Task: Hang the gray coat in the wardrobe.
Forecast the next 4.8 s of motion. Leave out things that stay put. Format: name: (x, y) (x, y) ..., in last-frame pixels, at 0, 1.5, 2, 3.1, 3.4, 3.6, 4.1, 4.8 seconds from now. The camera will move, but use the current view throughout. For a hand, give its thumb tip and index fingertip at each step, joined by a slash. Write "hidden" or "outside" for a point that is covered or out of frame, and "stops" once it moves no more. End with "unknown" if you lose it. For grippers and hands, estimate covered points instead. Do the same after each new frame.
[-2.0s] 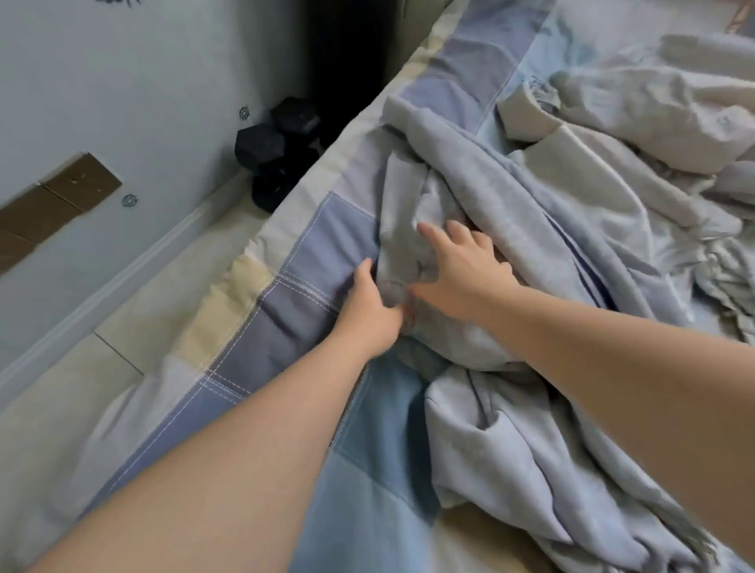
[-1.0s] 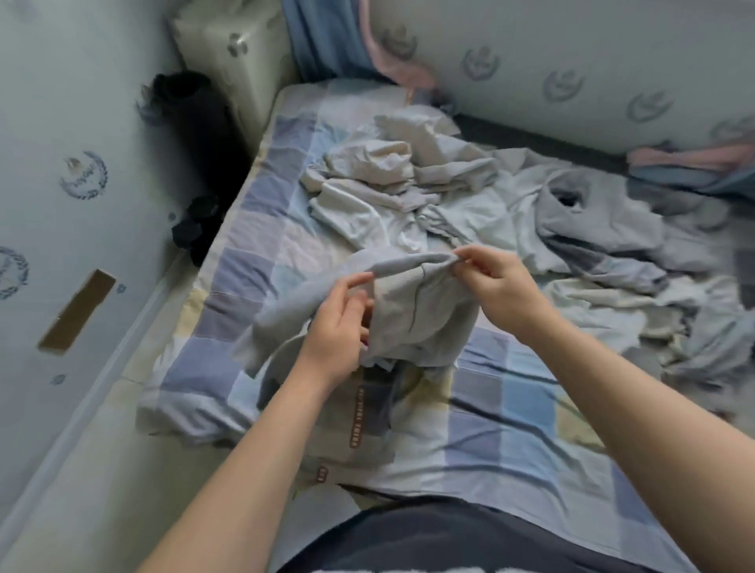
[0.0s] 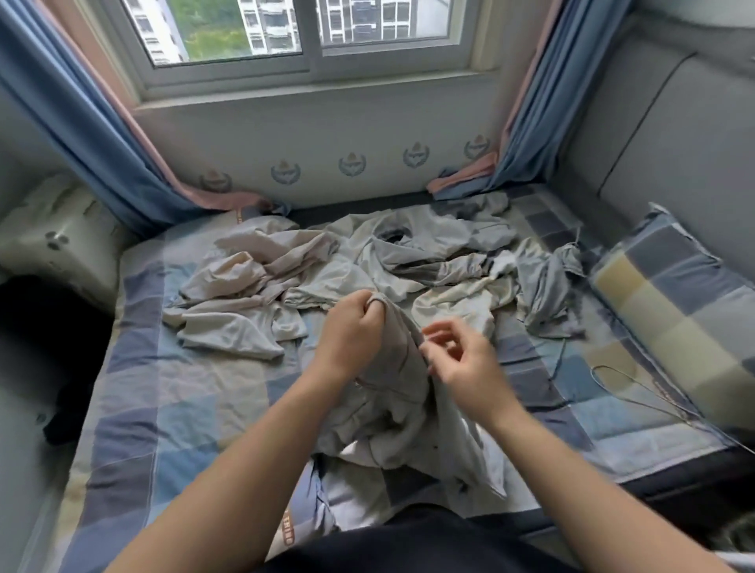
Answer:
gray zip coat with navy stripes: (389, 396) (393, 370) (385, 365) (411, 379) (438, 378) (436, 395) (397, 407) (458, 422)
left hand: (376, 303)/(371, 324) (295, 240)/(305, 242) (447, 377)/(433, 353) (395, 314)/(366, 277) (445, 397)/(433, 383) (406, 343)/(412, 358) (349, 306)/(364, 309) (465, 406)/(432, 387)
right hand: (421, 344)/(423, 336) (466, 382)/(467, 384) (429, 294)/(424, 287) (436, 297)/(427, 313) (443, 253)/(427, 261) (448, 291)/(440, 282) (460, 424)/(446, 418) (464, 300)/(462, 297)

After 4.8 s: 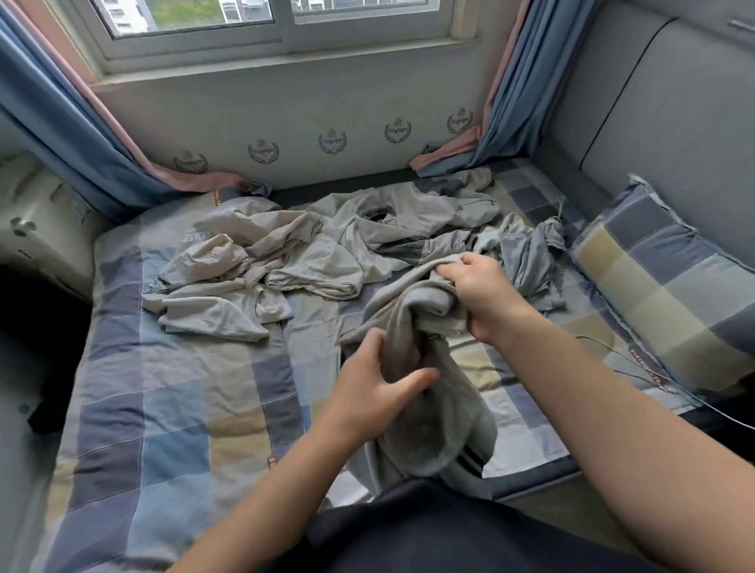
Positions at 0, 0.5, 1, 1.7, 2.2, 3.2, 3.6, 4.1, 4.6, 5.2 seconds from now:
gray zip coat with navy stripes: (431, 390) (407, 377) (372, 400) (394, 423) (401, 418) (378, 426) (317, 454) outside hidden hidden
left hand: (435, 373)/(405, 357) (336, 327)/(349, 315) (377, 307)/(370, 326) (320, 370)/(329, 372) (344, 373)/(357, 379) (343, 346)/(363, 356) (296, 375)/(314, 393) outside unknown
right hand: (437, 272)/(434, 268) (485, 343)/(477, 335) (399, 373)/(418, 328) (445, 359)/(466, 359) (463, 331)/(439, 348) (448, 375)/(464, 381) (376, 466)/(377, 458) outside unknown

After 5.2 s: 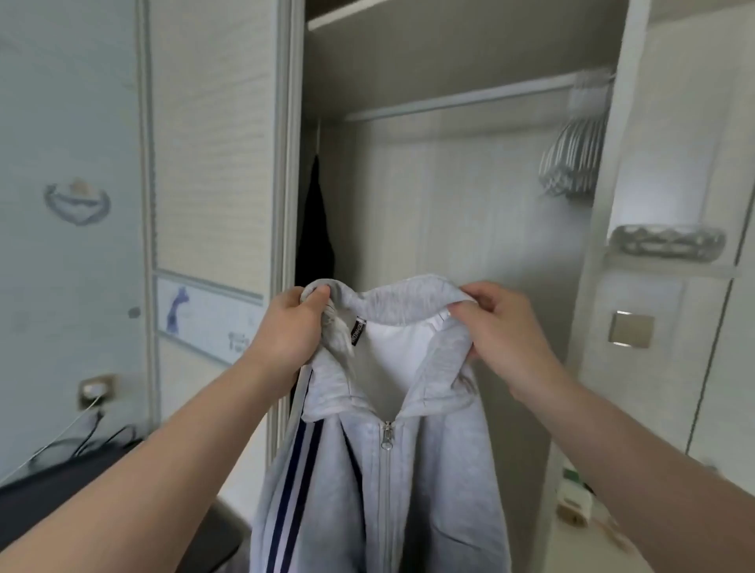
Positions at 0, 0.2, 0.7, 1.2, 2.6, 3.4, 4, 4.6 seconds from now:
gray zip coat with navy stripes: (389, 449) (382, 356) (421, 271) (417, 247) (454, 300) outside hidden hidden
left hand: (323, 289)/(332, 307) (339, 227)/(347, 248) (398, 151)/(402, 157) (416, 154)/(420, 157) (453, 43)/(463, 53) outside unknown
right hand: (452, 304)/(442, 304) (446, 237)/(437, 241) (490, 164)/(490, 159) (545, 131)/(550, 118) (752, 37)/(695, 51) unknown

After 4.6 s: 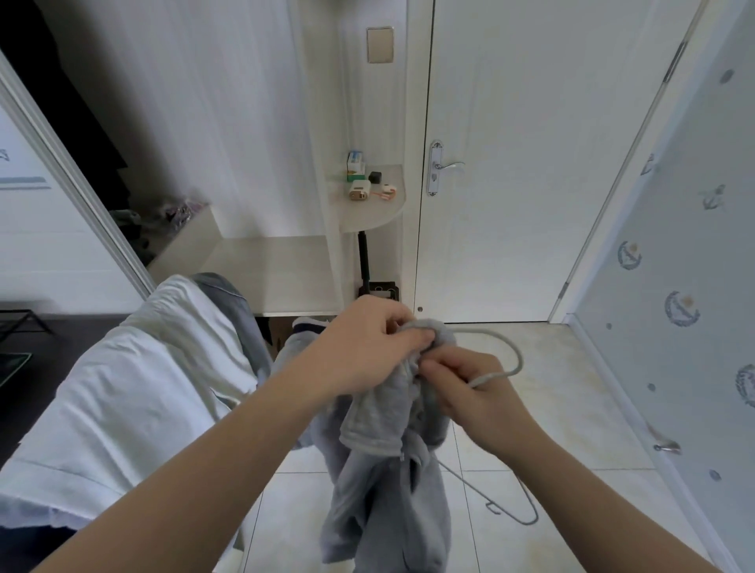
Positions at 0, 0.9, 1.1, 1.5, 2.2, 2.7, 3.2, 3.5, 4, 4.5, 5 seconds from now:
gray zip coat with navy stripes: (383, 455) (401, 465) (389, 488) (368, 492) (379, 468) (365, 473) (409, 488) (425, 487) (442, 480) (433, 494) (447, 495)
white wire hanger: (472, 413) (423, 347) (409, 345) (386, 359) (353, 368) (341, 377) (406, 364) (397, 361) (414, 377) (421, 393) (419, 409)
left hand: (436, 328)/(419, 347) (397, 356)/(379, 378) (384, 357)/(375, 383) (354, 365)/(346, 393) (309, 391)/(328, 399) (305, 383)/(316, 397) (386, 389)/(370, 418) (412, 401)/(397, 413) (353, 371)/(363, 379) (374, 366)/(384, 351) (360, 361)/(371, 348)
right hand: (424, 367)/(423, 390) (493, 380)/(488, 366) (420, 433)/(411, 407) (410, 498)/(417, 479) (477, 402)/(477, 396) (496, 385)/(500, 387) (416, 387)/(414, 388) (419, 393)/(429, 381) (415, 374)/(414, 396) (422, 393)/(435, 413) (423, 406)/(443, 425)

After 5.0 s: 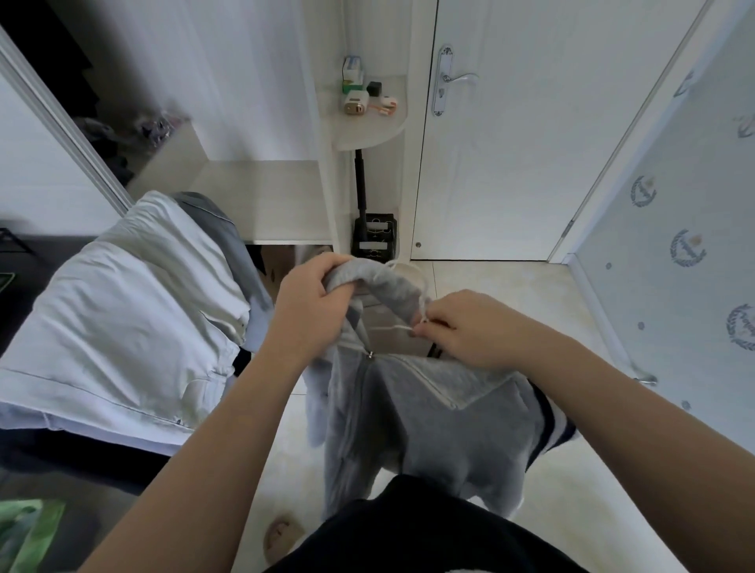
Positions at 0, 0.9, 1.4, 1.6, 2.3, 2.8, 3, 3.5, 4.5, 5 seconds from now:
gray zip coat with navy stripes: (431, 408) (386, 367) (360, 314) (341, 255) outside outside outside outside outside outside
white wire hanger: (407, 327) (359, 230) (313, 129) (278, 38) outside outside outside outside outside outside
left hand: (346, 277)/(358, 264) (314, 249)/(306, 255) (279, 159)/(269, 168) (261, 80)/(250, 102) outside outside outside outside outside outside
right hand: (411, 323)/(431, 343) (476, 311)/(482, 308) (433, 201)/(440, 225) (385, 107)/(400, 138) outside outside outside outside outside outside

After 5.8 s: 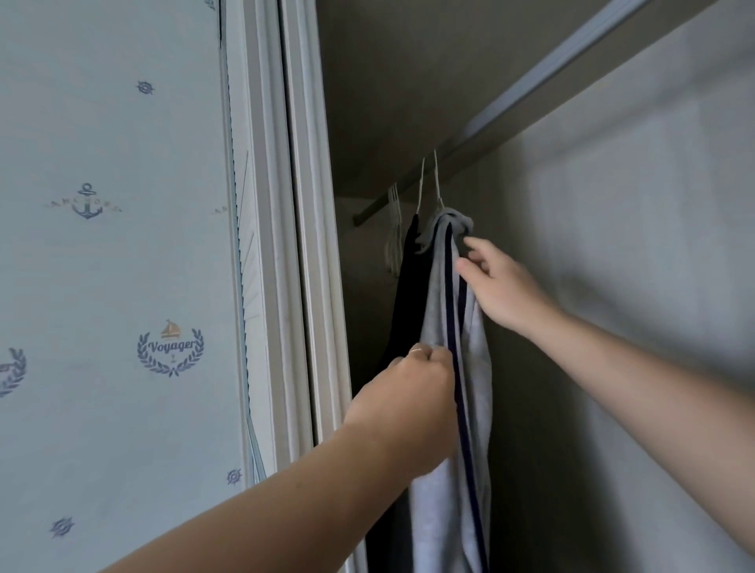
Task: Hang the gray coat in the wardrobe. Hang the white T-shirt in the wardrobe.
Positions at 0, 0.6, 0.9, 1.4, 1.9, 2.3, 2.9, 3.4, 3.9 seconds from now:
gray zip coat with navy stripes: (458, 402) outside outside hidden hidden hidden hidden hidden hidden
left hand: (447, 398)/(448, 358) outside unknown
right hand: (458, 258)/(463, 238) outside/(133, 419) unknown

